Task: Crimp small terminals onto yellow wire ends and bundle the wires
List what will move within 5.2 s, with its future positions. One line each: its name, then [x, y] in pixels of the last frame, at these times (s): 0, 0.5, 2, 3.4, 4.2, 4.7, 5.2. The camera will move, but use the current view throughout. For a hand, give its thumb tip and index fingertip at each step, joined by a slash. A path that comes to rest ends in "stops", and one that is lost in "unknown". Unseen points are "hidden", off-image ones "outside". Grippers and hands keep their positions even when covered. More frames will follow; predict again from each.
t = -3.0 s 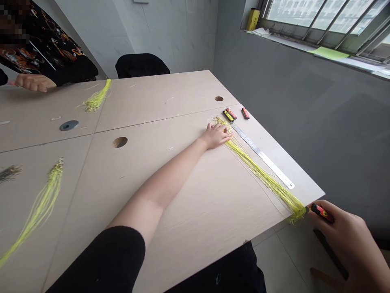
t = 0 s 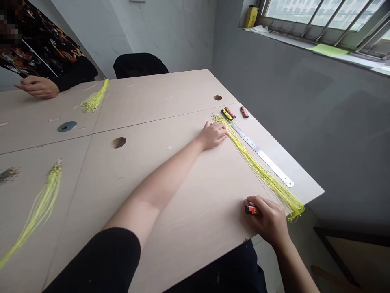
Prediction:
red and black lighter: [252, 210] [253, 211] [203, 144] stops
left hand: [226, 136]/[228, 137] [240, 154]/[247, 145] unknown
right hand: [251, 205]/[247, 206] [253, 206]/[248, 207] [200, 146]/[203, 143] stops

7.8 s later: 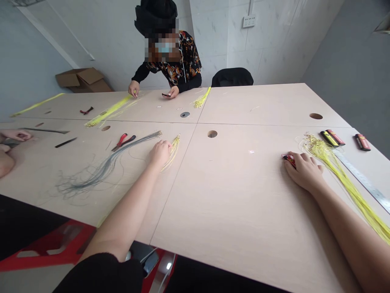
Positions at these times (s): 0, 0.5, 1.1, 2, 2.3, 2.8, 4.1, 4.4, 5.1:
left hand: [169, 147]/[171, 149] [168, 147]/[170, 148] [166, 145]/[171, 145] [221, 157]/[222, 161] [230, 163]/[228, 167] [231, 164]/[229, 167] [243, 162]/[239, 164] [241, 158]/[239, 163] [234, 157]/[237, 158]
right hand: [285, 159]/[285, 156] [285, 159]/[284, 156] [285, 159]/[285, 156] [253, 158]/[250, 152] [241, 158]/[233, 156] [236, 163]/[231, 163] [243, 154]/[246, 159] [242, 153]/[245, 158] [239, 154]/[240, 159]

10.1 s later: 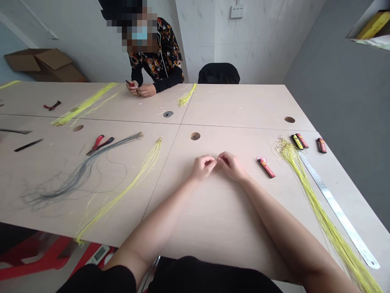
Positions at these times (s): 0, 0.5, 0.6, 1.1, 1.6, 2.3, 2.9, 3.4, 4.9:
tiny pale terminal piece: [217, 159] [217, 159] [217, 159] [217, 158] [217, 159] [217, 158] [225, 171] [214, 157] [215, 156]
left hand: [217, 161]/[215, 167] [216, 161]/[215, 167] [216, 161]/[215, 167] [216, 161]/[214, 166] [217, 161]/[214, 168] [216, 160]/[214, 166] [220, 173]/[224, 173] [214, 160]/[213, 167] [216, 158]/[213, 165]

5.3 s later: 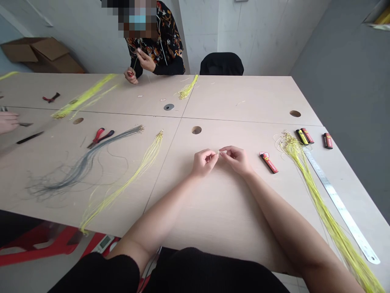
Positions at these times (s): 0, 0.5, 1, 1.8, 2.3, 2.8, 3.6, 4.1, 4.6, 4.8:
left hand: [219, 154]/[215, 162] [219, 155]/[215, 162] [218, 155]/[216, 163] [217, 154]/[217, 161] [221, 159]/[218, 166] [222, 162]/[220, 167] [219, 160]/[221, 163] [218, 157]/[217, 159] [212, 148]/[218, 147] [214, 150]/[221, 145]
right hand: [220, 152]/[219, 153] [219, 154]/[220, 155] [220, 153]/[221, 155] [221, 151]/[222, 155] [223, 151]/[224, 155] [221, 151]/[223, 154] [241, 139]/[241, 143] [230, 145]/[231, 148] [223, 152]/[221, 154] [222, 154]/[220, 157]

